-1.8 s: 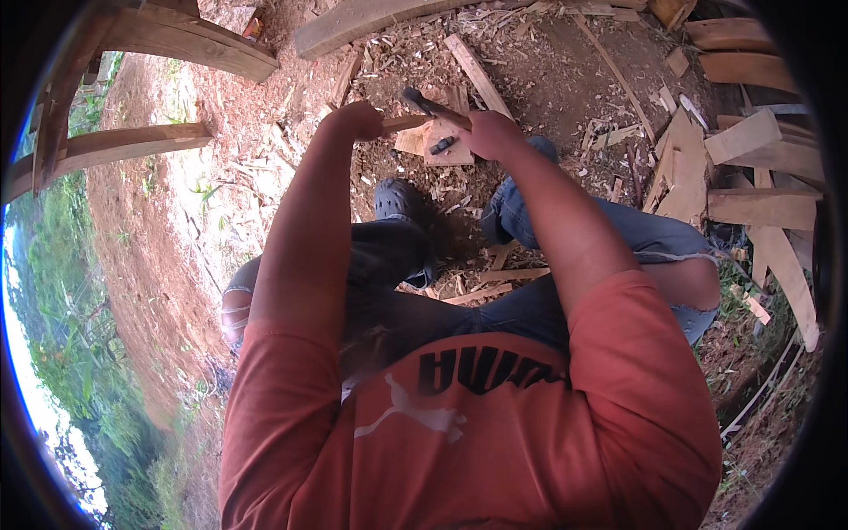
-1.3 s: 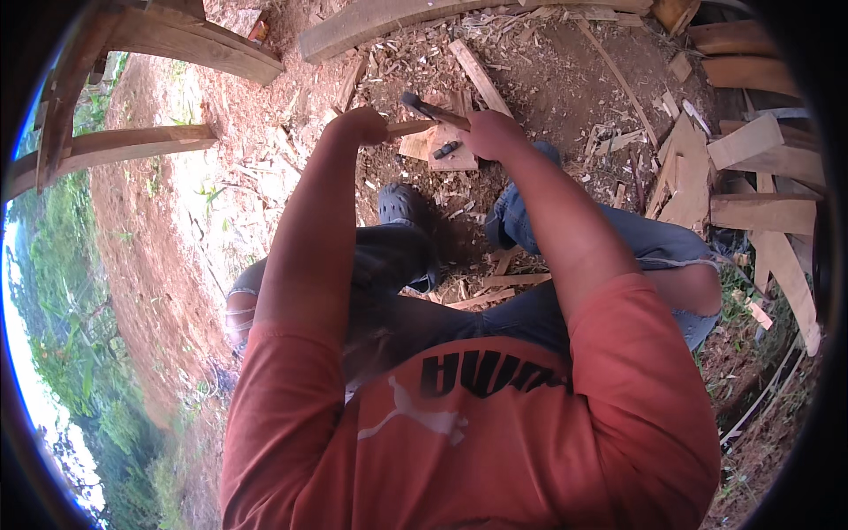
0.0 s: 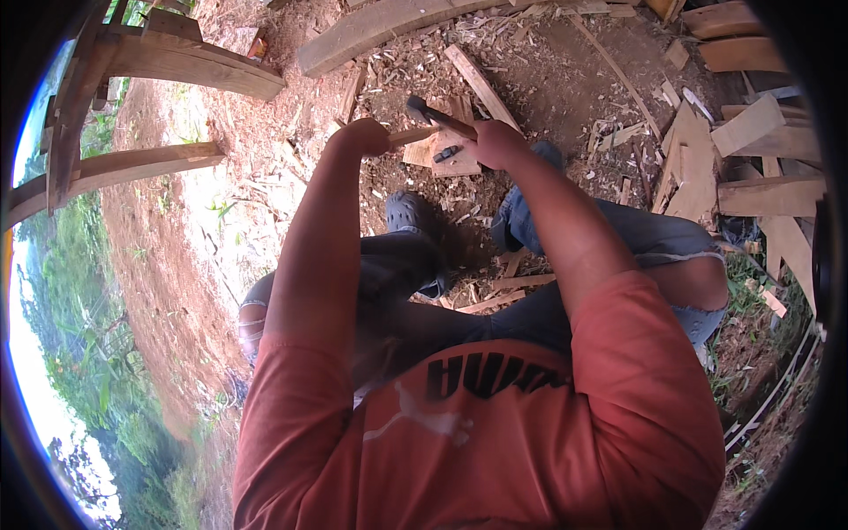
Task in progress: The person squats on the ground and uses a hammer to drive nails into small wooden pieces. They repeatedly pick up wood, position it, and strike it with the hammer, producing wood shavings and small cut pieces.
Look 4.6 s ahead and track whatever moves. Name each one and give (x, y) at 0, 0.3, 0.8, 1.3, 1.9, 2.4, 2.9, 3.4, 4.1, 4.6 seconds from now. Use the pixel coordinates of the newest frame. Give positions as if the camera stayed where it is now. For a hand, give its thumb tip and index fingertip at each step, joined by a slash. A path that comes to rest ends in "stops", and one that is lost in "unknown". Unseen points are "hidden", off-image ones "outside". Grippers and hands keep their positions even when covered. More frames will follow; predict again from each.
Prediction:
hatchet with wooden handle: (450, 123) (451, 123) (451, 121) (451, 125) (447, 121) (456, 127) (471, 113) (467, 121) (469, 118) (457, 120)
tapered wooden stick: (401, 138) (400, 140) (400, 139) (400, 140) (400, 140) (400, 140) (405, 141) (394, 145) (418, 130) (414, 129)
left hand: (394, 154)/(385, 149) (394, 155)/(384, 150) (395, 155)/(384, 151) (395, 156)/(385, 148) (394, 156)/(386, 149) (394, 156)/(386, 150) (400, 149)/(386, 153) (403, 145)/(381, 152) (407, 155)/(404, 140) (411, 142)/(392, 136)
right hand: (467, 146)/(477, 135) (467, 144)/(477, 135) (469, 144)/(477, 134) (465, 143)/(474, 134) (462, 143)/(471, 133) (472, 146)/(481, 137) (464, 125)/(477, 140) (469, 135)/(481, 145) (471, 139)/(487, 142) (466, 142)/(483, 137)

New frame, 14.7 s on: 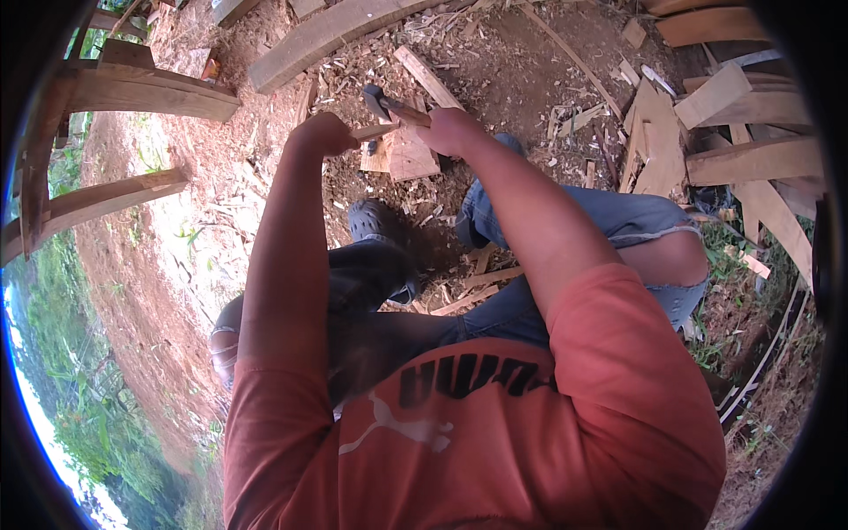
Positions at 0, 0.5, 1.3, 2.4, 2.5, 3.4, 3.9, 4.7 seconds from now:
hatchet with wooden handle: (408, 114) (406, 114) (408, 115) (474, 159) (479, 159) (470, 150) stops
tapered wooden stick: (366, 134) (365, 135) (364, 134) (424, 88) (448, 97) (440, 74) (560, 82) (472, 97)
small dark metal hammer head: (372, 147) (372, 147) (372, 147) (372, 147) (372, 147) (363, 145) (345, 117) (248, 50)
left hand: (358, 148)/(342, 145) (357, 148)/(343, 145) (354, 148)/(343, 145) (425, 112)/(407, 114) (439, 121)/(425, 121) (381, 155)/(383, 151) (371, 106)/(369, 108) (243, 82)/(271, 24)
right hand: (421, 132)/(433, 131) (419, 134)/(430, 130) (427, 136)/(435, 129) (421, 89)/(426, 106) (435, 96)/(437, 108) (461, 85)/(458, 67) (596, 117)/(596, 82) (542, 167)/(541, 121)

